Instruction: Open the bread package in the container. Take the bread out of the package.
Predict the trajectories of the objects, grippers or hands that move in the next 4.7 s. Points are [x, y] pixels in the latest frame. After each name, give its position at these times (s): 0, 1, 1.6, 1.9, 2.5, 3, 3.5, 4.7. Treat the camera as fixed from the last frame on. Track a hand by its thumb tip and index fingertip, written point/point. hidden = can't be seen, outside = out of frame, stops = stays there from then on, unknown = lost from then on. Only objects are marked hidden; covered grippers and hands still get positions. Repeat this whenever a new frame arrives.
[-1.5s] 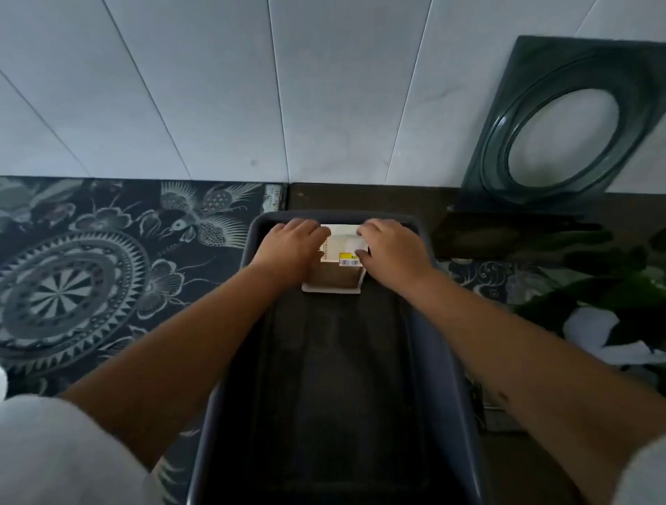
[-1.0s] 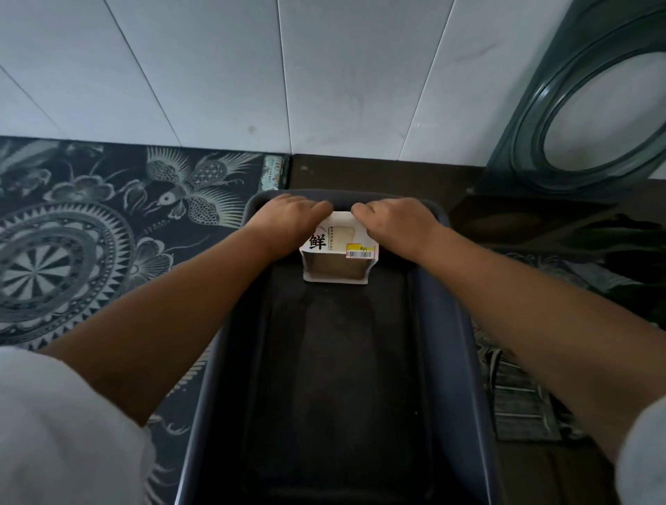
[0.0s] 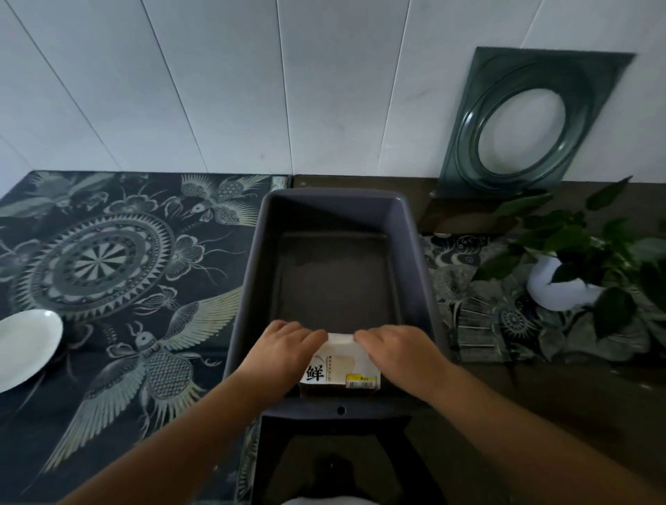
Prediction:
white paper bread bag: [340, 364] [336, 375] [340, 377] [339, 379] [338, 376] [340, 373] [336, 371] [339, 338]
left hand: [306, 365]/[320, 337] [314, 392]/[305, 378] [314, 397]/[317, 372] [324, 397]/[313, 391] [322, 400]/[331, 380] [320, 392]/[319, 369] [318, 374]/[319, 370] [309, 331]/[317, 322]
right hand: [368, 352]/[363, 344] [350, 377]/[353, 351] [354, 371]/[353, 359] [353, 384]/[348, 366] [340, 372]/[346, 383] [341, 372]/[343, 381] [322, 366]/[337, 366] [366, 314]/[356, 316]

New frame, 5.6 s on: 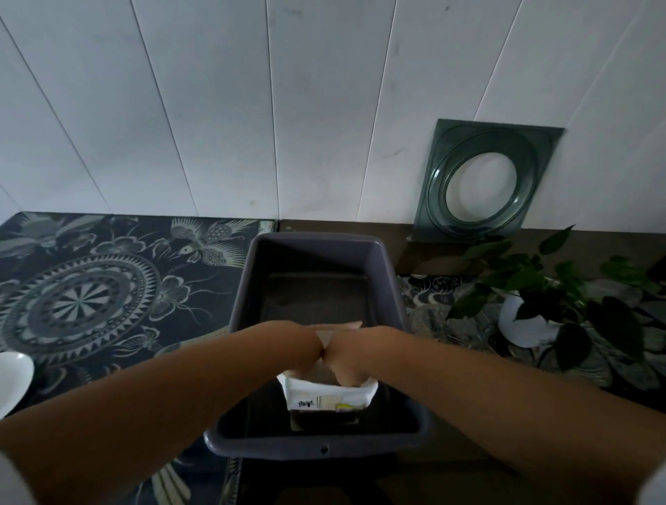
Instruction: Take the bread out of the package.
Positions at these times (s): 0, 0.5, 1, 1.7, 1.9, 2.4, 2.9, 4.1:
white paper bread bag: [328, 385] [324, 376] [320, 367] [317, 360] [322, 358] [316, 363] [313, 363] [306, 392]
stack of brown bread slices: hidden hidden hidden hidden hidden hidden [310, 322] [340, 336]

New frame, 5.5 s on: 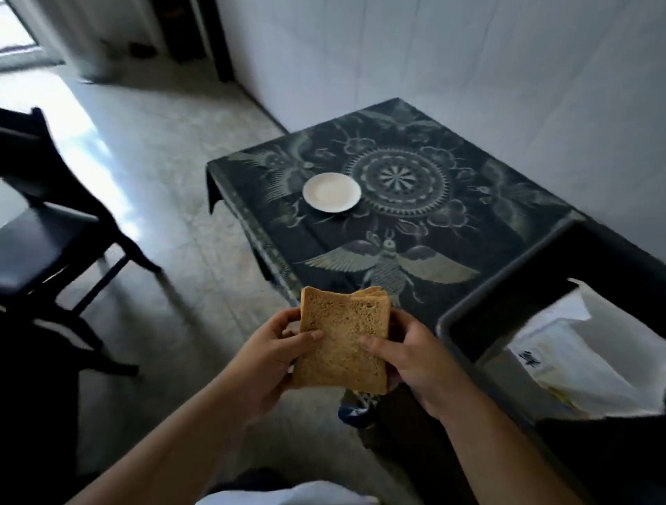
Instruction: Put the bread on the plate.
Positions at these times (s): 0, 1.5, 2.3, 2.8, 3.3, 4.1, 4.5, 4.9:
stack of brown bread slices: [342, 340] [73, 191] [149, 150] [216, 173] [242, 166] [298, 168] [327, 180] [337, 181]
left hand: [327, 338]/[322, 315] [51, 186]/[50, 189] [134, 139]/[150, 142] [205, 157]/[220, 162] [236, 155]/[248, 156] [293, 158]/[300, 161] [321, 168]/[326, 170] [329, 174]/[337, 172]
right hand: [358, 338]/[365, 314] [82, 185]/[95, 178] [152, 148]/[176, 150] [221, 177]/[239, 176] [247, 167]/[263, 168] [302, 170]/[313, 170] [331, 181]/[344, 187] [338, 182]/[356, 188]

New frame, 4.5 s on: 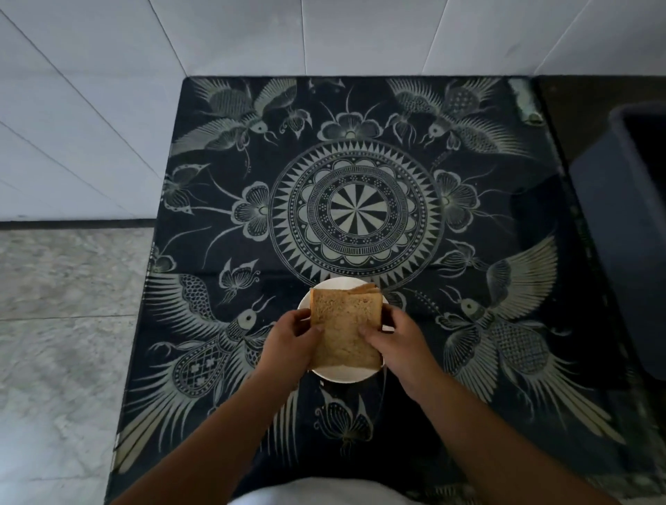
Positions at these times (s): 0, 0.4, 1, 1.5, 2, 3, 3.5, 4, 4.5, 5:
stack of brown bread slices: [346, 327] [345, 306] [344, 302] [343, 307] [344, 304] [344, 317] [345, 319] [344, 322] [345, 325] [347, 329]
left hand: [319, 324]/[313, 310] [325, 311]/[321, 291] [336, 318]/[315, 293] [336, 333]/[319, 309] [342, 329]/[332, 308] [338, 357]/[308, 317] [337, 362]/[309, 323] [335, 364]/[307, 325] [337, 368]/[319, 334] [339, 342]/[333, 313]
right hand: [356, 326]/[368, 306] [353, 310]/[371, 285] [343, 320]/[373, 289] [343, 332]/[368, 301] [338, 330]/[364, 295] [355, 354]/[372, 322] [356, 357]/[372, 324] [354, 365]/[372, 328] [350, 368]/[373, 331] [351, 339]/[362, 309]

